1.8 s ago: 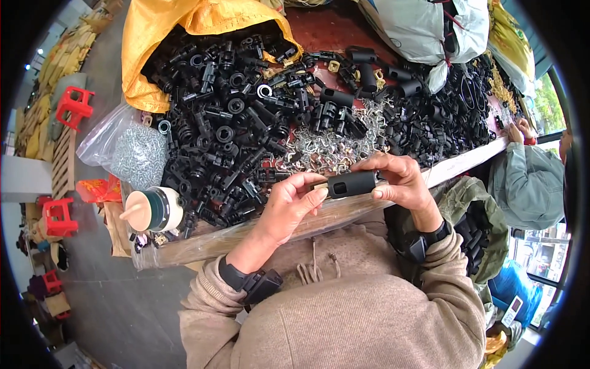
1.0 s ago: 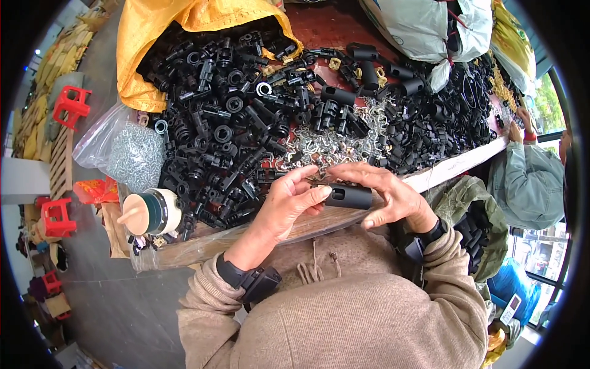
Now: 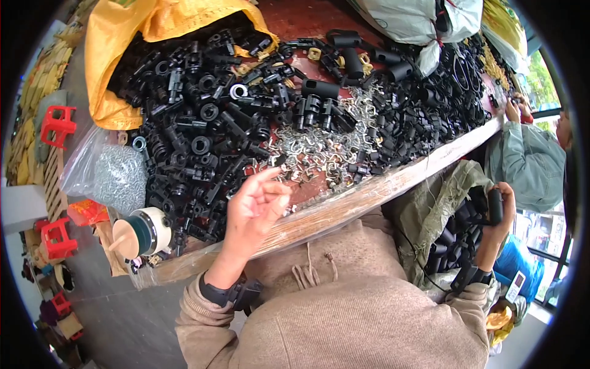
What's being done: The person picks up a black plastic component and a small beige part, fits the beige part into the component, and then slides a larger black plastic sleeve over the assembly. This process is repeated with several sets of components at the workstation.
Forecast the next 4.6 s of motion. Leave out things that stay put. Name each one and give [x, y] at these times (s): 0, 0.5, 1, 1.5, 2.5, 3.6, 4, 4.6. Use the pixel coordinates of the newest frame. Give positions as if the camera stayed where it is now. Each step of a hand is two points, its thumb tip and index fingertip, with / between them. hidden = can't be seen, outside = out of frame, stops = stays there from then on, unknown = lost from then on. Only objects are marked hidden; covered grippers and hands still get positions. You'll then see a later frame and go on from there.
black plastic component: hidden hidden [268, 182] [276, 185] [281, 196] [287, 186] [279, 179] [286, 179]
left hand: [288, 200]/[281, 174] [255, 195]/[254, 176] [266, 193]/[263, 168] [268, 192]/[281, 176] [302, 200]/[298, 196] [306, 182]/[299, 183] [299, 174]/[298, 179] [303, 176]/[303, 186]
right hand: [509, 199]/[499, 181] [413, 153]/[414, 146] [371, 72]/[369, 61] [355, 142]/[351, 133] [329, 170]/[329, 165] [315, 187]/[314, 179] [321, 177]/[321, 166] [317, 193]/[317, 188]

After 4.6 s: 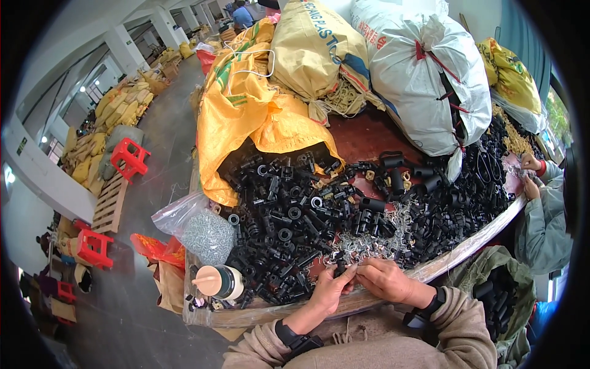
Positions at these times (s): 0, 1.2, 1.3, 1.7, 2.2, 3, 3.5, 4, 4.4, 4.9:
black plastic component: [340, 268] [354, 265] [355, 267] [354, 268] [353, 267] [355, 270] [358, 273] [355, 271] stops
left hand: [353, 266]/[352, 274] [344, 265]/[356, 260] [345, 266]/[358, 263] [343, 267]/[358, 265] [342, 270]/[355, 267] stops
right hand: [361, 279]/[362, 274] [373, 261]/[370, 265] [371, 264]/[370, 267] [368, 266]/[365, 271] [364, 275]/[364, 270] [366, 273]/[364, 275] [365, 274]/[364, 278] [366, 273]/[363, 278] [364, 274]/[362, 279] [362, 275]/[365, 271]

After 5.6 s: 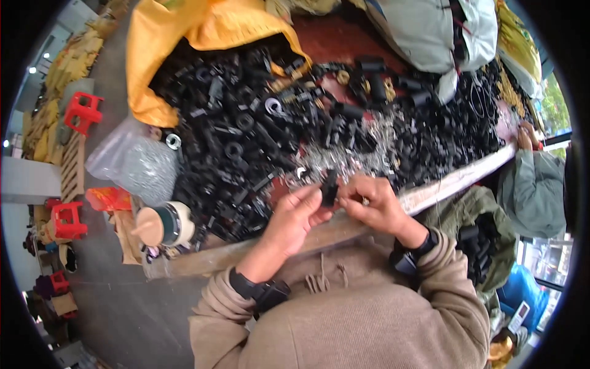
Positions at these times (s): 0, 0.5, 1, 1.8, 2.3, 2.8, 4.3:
black plastic component: [329, 188] [336, 200] [337, 194] [329, 197] [334, 190] [324, 184] [338, 197]
small metal clip: hidden hidden hidden [367, 165] [347, 185] [336, 192] hidden
left hand: [317, 194]/[326, 186] [325, 203]/[335, 196] [330, 205]/[337, 195] [318, 203]/[329, 196] [322, 198]/[335, 190] [314, 195]/[327, 185] [329, 207]/[339, 200]
right hand: [345, 203]/[347, 199] [343, 210]/[345, 207] [342, 210]/[344, 205] [372, 165]/[374, 166] [354, 182]/[354, 193] [343, 196]/[344, 190] [351, 213]/[351, 206]

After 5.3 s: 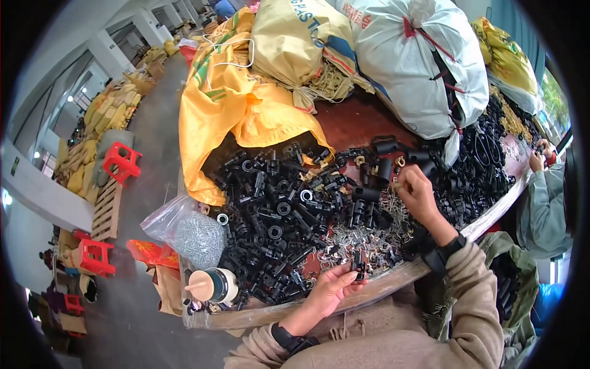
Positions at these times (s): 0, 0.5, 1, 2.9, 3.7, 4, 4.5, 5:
black plastic component: [358, 266] [341, 259] [350, 262] [356, 258] [359, 259] [361, 265] stops
small beige part: [396, 184] [360, 262] [359, 267] [356, 266] [357, 269] [355, 270] [358, 276] [358, 274]
black plastic sleeve: [427, 168] [427, 168] [427, 168] [427, 168] [427, 168] [427, 168] [427, 165] [440, 160]
small black plastic piece: hidden hidden hidden [401, 224] [362, 262] [362, 267] hidden hidden
left hand: [352, 274]/[360, 268] [334, 265]/[343, 260] [343, 271]/[348, 262] [351, 268]/[357, 258] [352, 267]/[359, 259] [353, 270]/[362, 266] [350, 272]/[360, 268] [350, 273]/[358, 263]
right hand: [398, 189]/[402, 188] [361, 265]/[365, 266] [364, 260]/[365, 262] [402, 229]/[403, 221] [365, 267]/[365, 256] [371, 268]/[370, 258] [435, 170]/[428, 156] [453, 159]/[447, 150]

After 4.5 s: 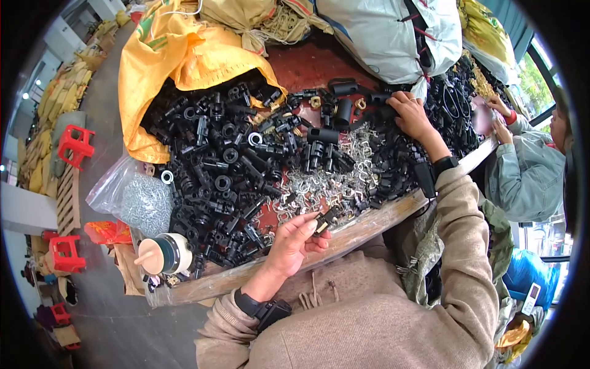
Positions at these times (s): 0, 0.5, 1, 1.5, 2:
black plastic sleeve: [391, 110] [408, 102] [352, 212] [354, 223] [350, 231]
left hand: [312, 223]/[322, 218] [312, 224]/[320, 212] [313, 216]/[321, 207] [328, 225]/[331, 216] [329, 228]/[333, 221]
right hand: [400, 116]/[393, 100] [423, 101]/[415, 92] [349, 216]/[341, 208] [354, 239]/[344, 215] [347, 249]/[338, 220]

